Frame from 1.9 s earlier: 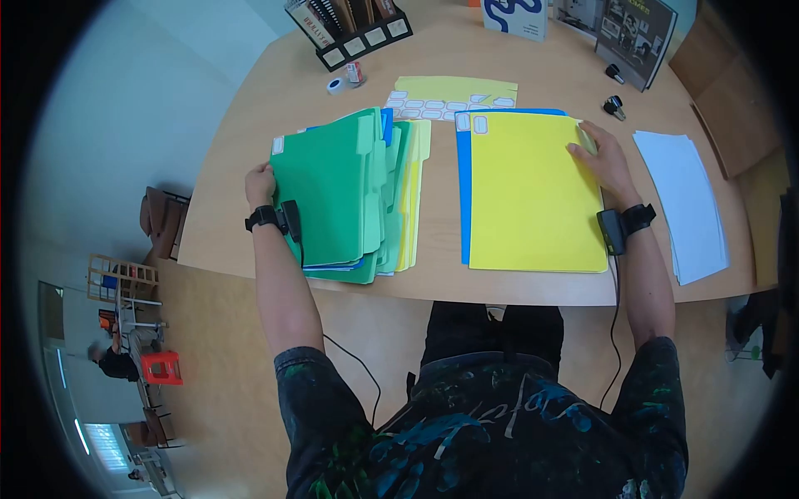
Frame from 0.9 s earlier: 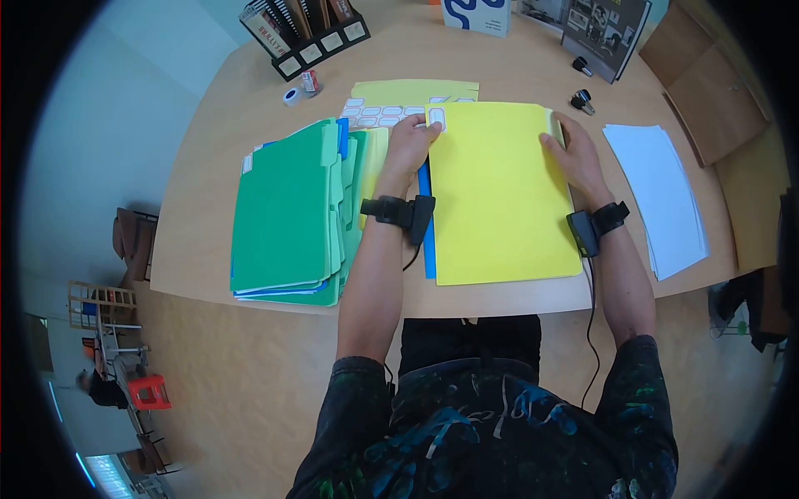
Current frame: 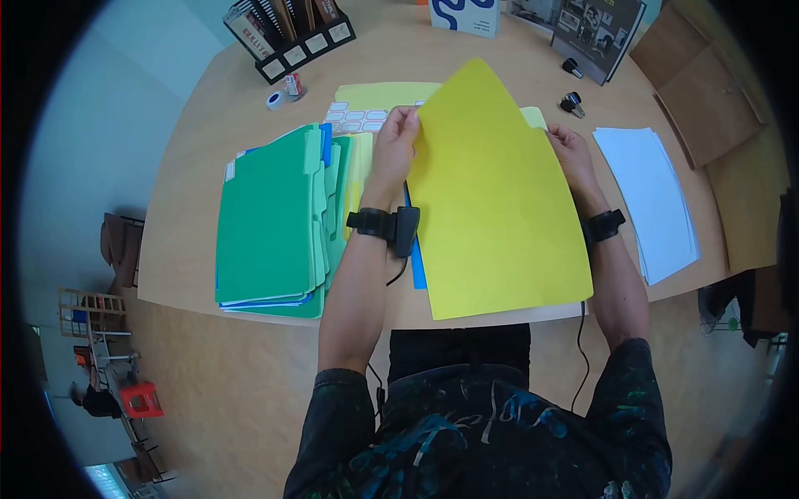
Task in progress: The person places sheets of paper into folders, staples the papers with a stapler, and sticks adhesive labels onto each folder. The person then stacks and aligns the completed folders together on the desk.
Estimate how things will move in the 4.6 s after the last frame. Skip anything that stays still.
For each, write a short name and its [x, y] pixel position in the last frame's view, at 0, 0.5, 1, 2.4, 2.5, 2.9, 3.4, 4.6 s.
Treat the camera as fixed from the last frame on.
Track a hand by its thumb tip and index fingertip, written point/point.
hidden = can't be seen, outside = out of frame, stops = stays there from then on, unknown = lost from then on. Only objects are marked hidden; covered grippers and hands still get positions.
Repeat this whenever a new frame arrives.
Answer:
yellow file folder: [499, 206] [424, 218] [426, 215] [415, 223] [400, 224] [402, 220] [414, 222] [417, 218]
white sheet of paper: [650, 201] [650, 201] [658, 202] [506, 163] [491, 189] [488, 202] [489, 220] [493, 218]
small black stapler: [572, 105] [572, 105] [572, 105] [572, 105] [572, 105] [572, 105] [572, 105] [478, 96]
left hand: [417, 117]/[420, 119] [379, 289]/[364, 268] [362, 121]/[374, 124] [363, 138]/[377, 138] [361, 139]/[374, 139] [358, 141]/[370, 141] [365, 144]/[377, 144] [369, 167]/[375, 167]
right hand: [539, 129]/[534, 137] [559, 129]/[571, 121] [603, 150]/[619, 149] [544, 209]/[532, 198] [537, 248]/[520, 236] [492, 228]/[498, 171] [499, 248]/[477, 192] [468, 108]/[476, 88]

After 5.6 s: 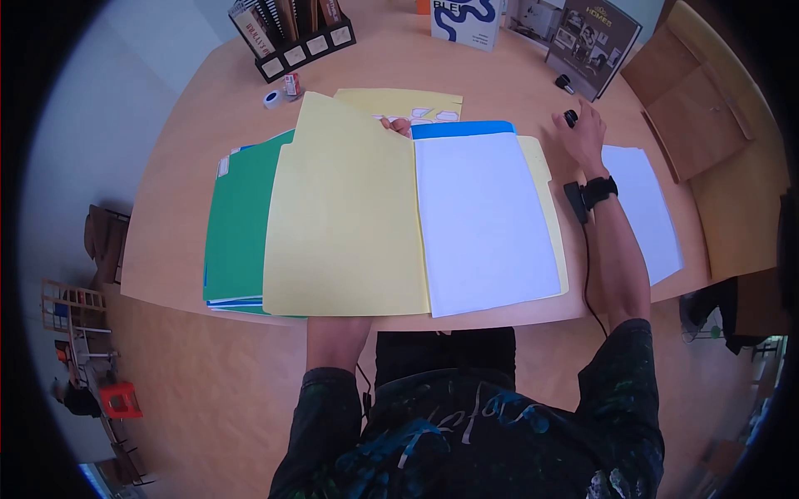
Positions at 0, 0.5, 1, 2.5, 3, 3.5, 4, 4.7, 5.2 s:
yellow file folder: [409, 225] [409, 226] [432, 199] [470, 227] [466, 229] [320, 175] [255, 216] [262, 214] [262, 214]
blue file folder: [462, 128] [462, 128] [462, 128] [462, 128] [462, 128] [462, 128] [462, 128] [482, 194] [479, 193]
left hand: [375, 211]/[373, 207] [371, 250]/[364, 243] [430, 131]/[425, 122] [412, 126]/[419, 148] [438, 170]/[431, 158] [222, 150]/[206, 116] [219, 195]/[212, 190] [418, 130]/[398, 119] [410, 134]/[402, 118]
right hand: [558, 113]/[582, 100] [490, 218]/[489, 167] [491, 217]/[490, 169] [420, 159]/[431, 133] [441, 125]/[443, 128] [521, 134]/[522, 128] [503, 161]/[511, 136] [505, 161]/[513, 136] [528, 154]/[525, 157]

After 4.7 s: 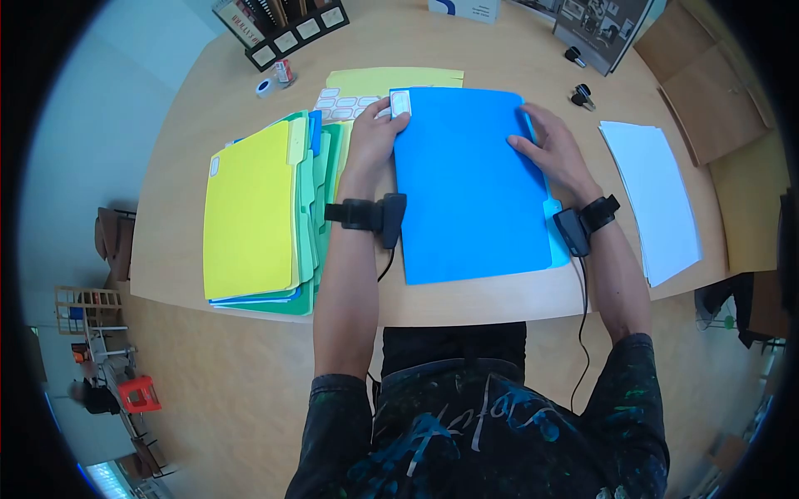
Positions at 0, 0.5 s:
right hand: [511, 140]/[519, 112] [535, 132]/[532, 136]

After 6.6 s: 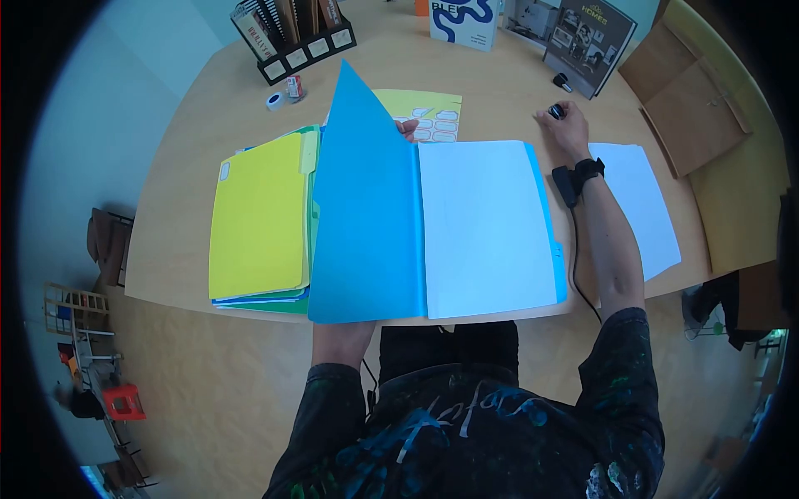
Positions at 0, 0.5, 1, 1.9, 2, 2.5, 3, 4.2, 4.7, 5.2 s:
blue file folder: hidden hidden hidden [486, 227] [488, 234] [476, 234] [478, 241] [421, 209] [266, 191] [275, 211]
white sheet of paper: [486, 228] [486, 233] [540, 278] hidden hidden hidden hidden hidden hidden hidden
right hand: [538, 112]/[557, 105] [437, 195]/[428, 148] [441, 211]/[430, 182] [523, 147]/[518, 143] [535, 139]/[533, 138] [457, 132]/[448, 113] [424, 168]/[430, 138] [498, 101]/[488, 107] [502, 140]/[498, 142] [499, 149]/[497, 148]

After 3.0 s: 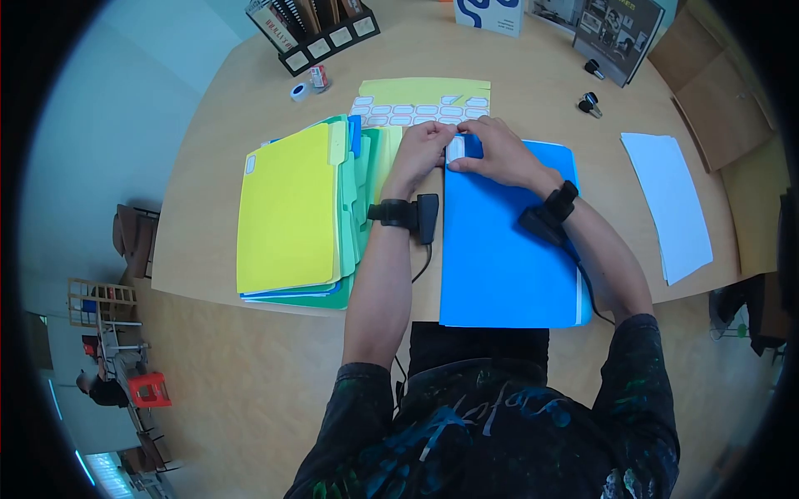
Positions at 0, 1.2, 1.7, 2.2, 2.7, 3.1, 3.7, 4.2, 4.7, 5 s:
blue file folder: [513, 235] [456, 203] [294, 183] [304, 203] [308, 204] [306, 205] [305, 206] [309, 206] stops
stack of green, yellow and blue folders: [347, 216] [347, 216] [347, 216] [347, 216] [347, 216] [347, 216] [347, 216] [369, 212] [327, 215] [323, 215]
left hand: [455, 127]/[454, 134] [390, 171]/[359, 138] [234, 162]/[235, 162] [258, 177]/[261, 183] [261, 177]/[262, 183] [272, 185]/[257, 183] [284, 189]/[262, 184] [269, 162]/[251, 180] [277, 166]/[273, 190] [270, 162]/[273, 176]
right hand: [457, 159]/[462, 127] [532, 89]/[521, 95] [537, 129]/[532, 131] [534, 139]/[531, 137] [534, 138]/[532, 136] [534, 138]/[532, 138] [534, 140]/[533, 139] [393, 218]/[412, 161] [347, 236]/[392, 175] [353, 241]/[392, 178]

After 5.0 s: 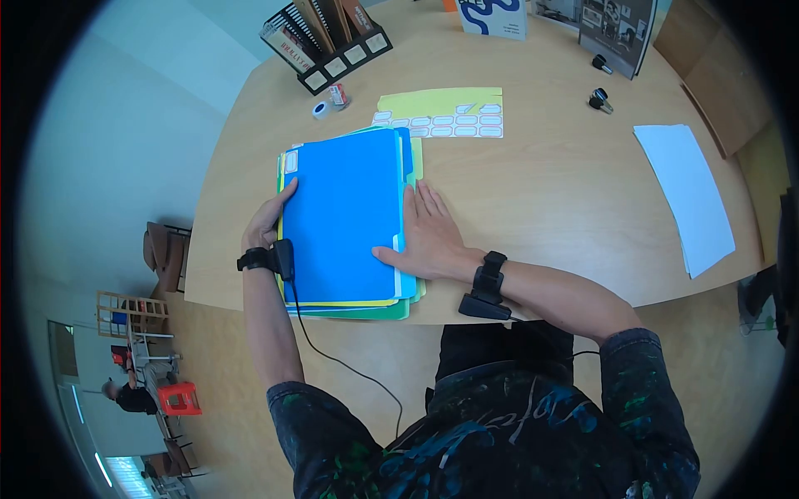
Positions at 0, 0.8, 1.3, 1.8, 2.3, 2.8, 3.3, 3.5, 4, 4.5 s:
blue file folder: [340, 220] [341, 215] [432, 93] [494, 113] [510, 130] [515, 125] [512, 131] [502, 137] stops
stack of green, yellow and blue folders: [347, 226] [345, 220] [435, 92] [499, 95] [511, 108] [511, 108] [509, 113] [503, 117] stops
left hand: [296, 179]/[301, 192] [291, 196]/[301, 195] [324, 106]/[314, 84] [426, 94]/[395, 61] [341, 11]/[359, 18] [342, 15]/[371, 8] [342, 68]/[360, 30] [364, 109]/[380, 69] [412, 123]/[401, 97] [419, 144]/[427, 124]
right hand: [378, 250]/[413, 189] [381, 241]/[418, 173] [502, 151]/[501, 110] [554, 153]/[559, 110] [580, 174]/[570, 120] [567, 162]/[571, 119] [561, 164]/[564, 125] [568, 164]/[569, 127] [559, 156]/[569, 121] [558, 152]/[565, 125]

